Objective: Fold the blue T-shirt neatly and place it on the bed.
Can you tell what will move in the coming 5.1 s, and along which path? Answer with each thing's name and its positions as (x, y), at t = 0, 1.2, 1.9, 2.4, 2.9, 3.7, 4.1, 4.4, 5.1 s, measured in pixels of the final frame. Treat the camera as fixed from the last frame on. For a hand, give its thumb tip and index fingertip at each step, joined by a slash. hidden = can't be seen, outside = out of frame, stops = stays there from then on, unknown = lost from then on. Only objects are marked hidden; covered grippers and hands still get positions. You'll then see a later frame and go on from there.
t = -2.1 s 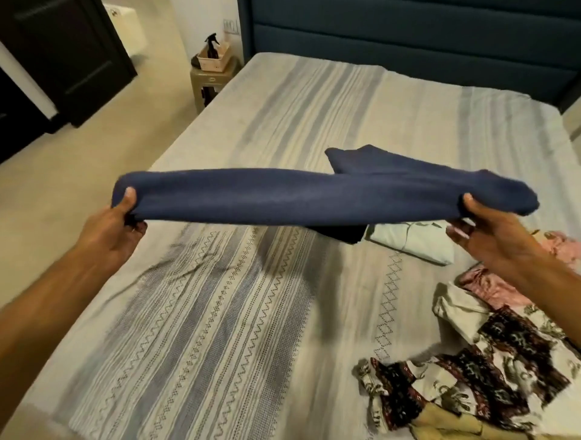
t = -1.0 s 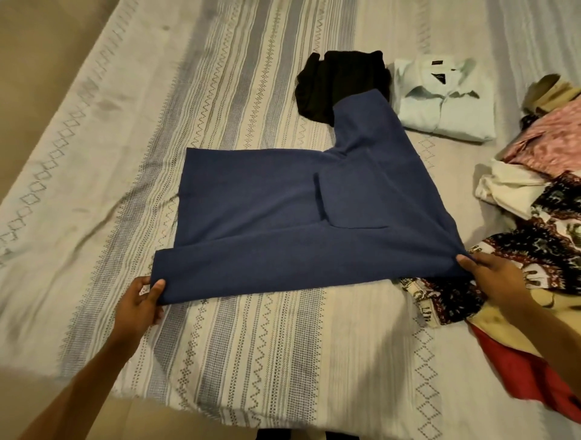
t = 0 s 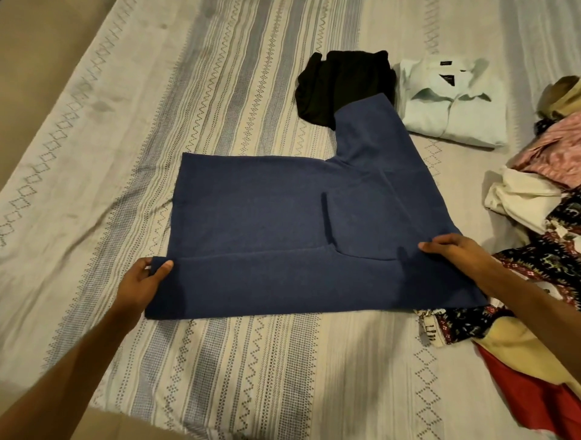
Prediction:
blue T-shirt: (313, 234) (319, 225) (323, 230) (324, 232) (323, 230) (319, 225) (317, 230) (314, 223) (318, 248)
left hand: (171, 262)/(166, 264) (339, 254)/(326, 238) (339, 280)/(353, 271) (361, 288)/(360, 281) (358, 299)/(358, 289) (343, 254)/(339, 229) (245, 187)/(248, 159) (232, 173)/(233, 164) (202, 250)/(210, 236)
right hand: (415, 245)/(426, 243) (389, 201)/(397, 204) (444, 275)/(442, 274) (411, 249)/(424, 264) (412, 268)/(417, 259) (402, 234)/(406, 230) (405, 162)/(419, 153) (411, 152)/(414, 151) (417, 212)/(421, 213)

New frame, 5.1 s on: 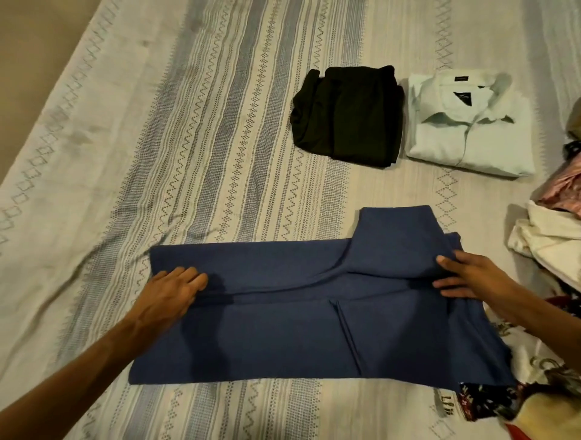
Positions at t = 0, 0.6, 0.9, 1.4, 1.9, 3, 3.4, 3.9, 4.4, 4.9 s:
blue T-shirt: (318, 304) (318, 310) (322, 308) (311, 308) (310, 309) (322, 309) (330, 309) (328, 301) (327, 306) (323, 308)
left hand: (188, 305)/(197, 291) (178, 314)/(183, 306) (244, 299)/(247, 293) (356, 289)/(352, 291) (355, 296)/(347, 300) (386, 305)/(381, 269) (387, 319)/(391, 286) (344, 315)/(399, 284) (384, 306)/(397, 277) (377, 324)/(398, 285)
right hand: (431, 262)/(435, 259) (451, 286)/(457, 297) (446, 269)/(448, 279) (445, 275)/(446, 279) (444, 287)/(447, 289) (543, 283)/(529, 280) (495, 386)/(491, 378) (497, 366)/(497, 366) (452, 264)/(458, 272) (454, 269)/(461, 283)

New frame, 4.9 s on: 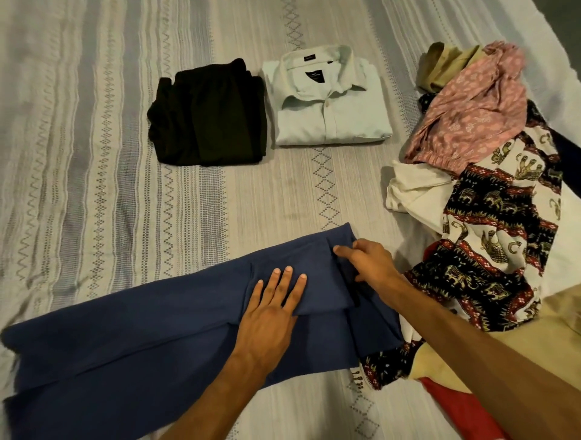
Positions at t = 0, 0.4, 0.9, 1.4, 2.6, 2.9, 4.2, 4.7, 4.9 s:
blue T-shirt: (218, 327) (217, 334) (224, 330) (208, 337) (202, 339) (211, 338) (258, 319) stops
left hand: (286, 321)/(294, 277) (306, 315)/(295, 272) (114, 356)/(94, 327) (28, 384)/(0, 374) (28, 372)/(29, 387) (17, 385)/(20, 397) (236, 309)/(226, 304) (166, 328)/(140, 328) (151, 338)/(147, 352)
right hand: (337, 246)/(346, 257) (342, 242)/(352, 234) (266, 309)/(272, 275) (191, 344)/(190, 309) (157, 369)/(163, 324) (175, 394)/(174, 348) (244, 342)/(233, 334) (243, 340)/(254, 323) (206, 357)/(218, 310)

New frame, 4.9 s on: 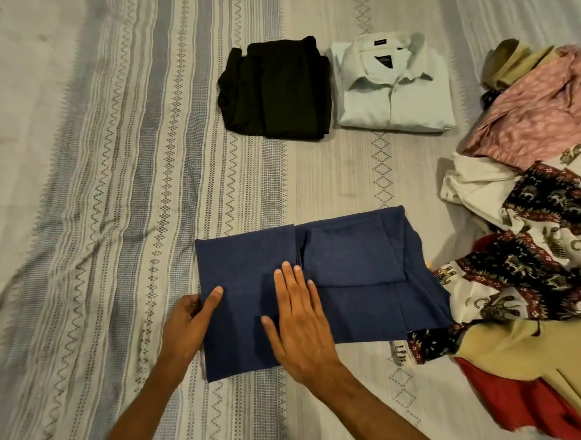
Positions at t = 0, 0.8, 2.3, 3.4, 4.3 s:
blue T-shirt: (318, 286) (373, 271) (363, 207) (349, 304) (169, 107)
left hand: (220, 287)/(212, 300) (401, 243)/(383, 244) (420, 234)/(405, 206) (323, 298)/(298, 290) (113, 115)/(100, 98)
right hand: (268, 311)/(283, 270) (396, 246)/(385, 263) (400, 234)/(372, 226) (379, 320)/(390, 301) (208, 108)/(216, 87)

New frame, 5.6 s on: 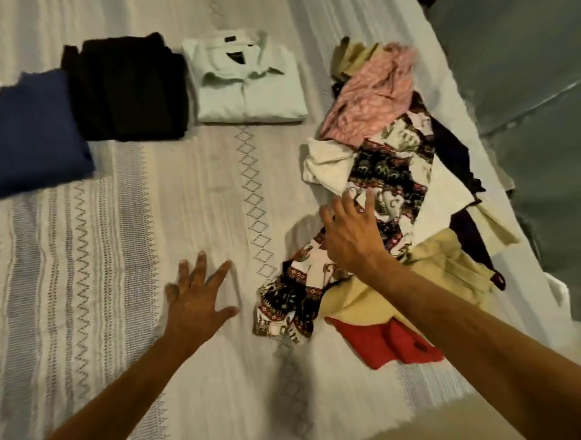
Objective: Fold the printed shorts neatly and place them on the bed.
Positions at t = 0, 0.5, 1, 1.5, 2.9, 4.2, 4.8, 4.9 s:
elephant-print pants: (372, 204) (381, 205) (291, 260) (272, 267) hidden hidden hidden hidden
left hand: (238, 305)/(223, 258) (238, 241)/(241, 249) (252, 285)/(248, 272) (216, 301)/(209, 306) unknown
right hand: (329, 237)/(328, 211) (323, 246)/(331, 259) (223, 384)/(227, 378) (329, 212)/(335, 202) unknown

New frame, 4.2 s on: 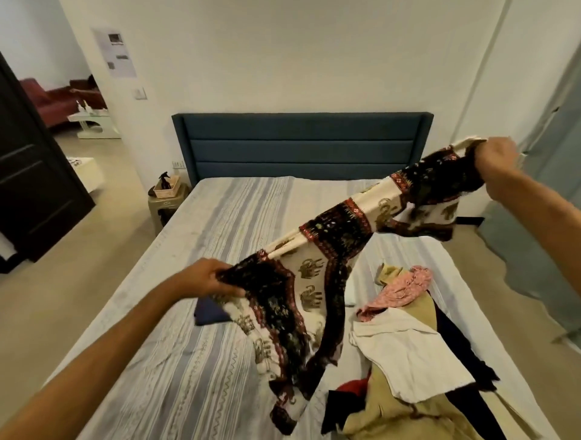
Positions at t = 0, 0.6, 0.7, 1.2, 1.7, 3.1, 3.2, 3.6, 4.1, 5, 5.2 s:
elephant-print pants: (318, 263) (289, 308) (293, 308) (332, 294) (396, 327) outside outside outside hidden hidden hidden
left hand: (245, 295)/(236, 291) (304, 224)/(300, 197) (301, 235)/(296, 209) (309, 298)/(301, 281) (395, 302)/(394, 256) (337, 332)/(373, 314) (364, 310)/(392, 291) (556, 347)/outside outside unknown
right hand: (472, 150)/(464, 154) (301, 237)/(297, 233) (308, 227)/(304, 230) (351, 200)/(348, 195) (433, 256)/(425, 233) outside outside unknown

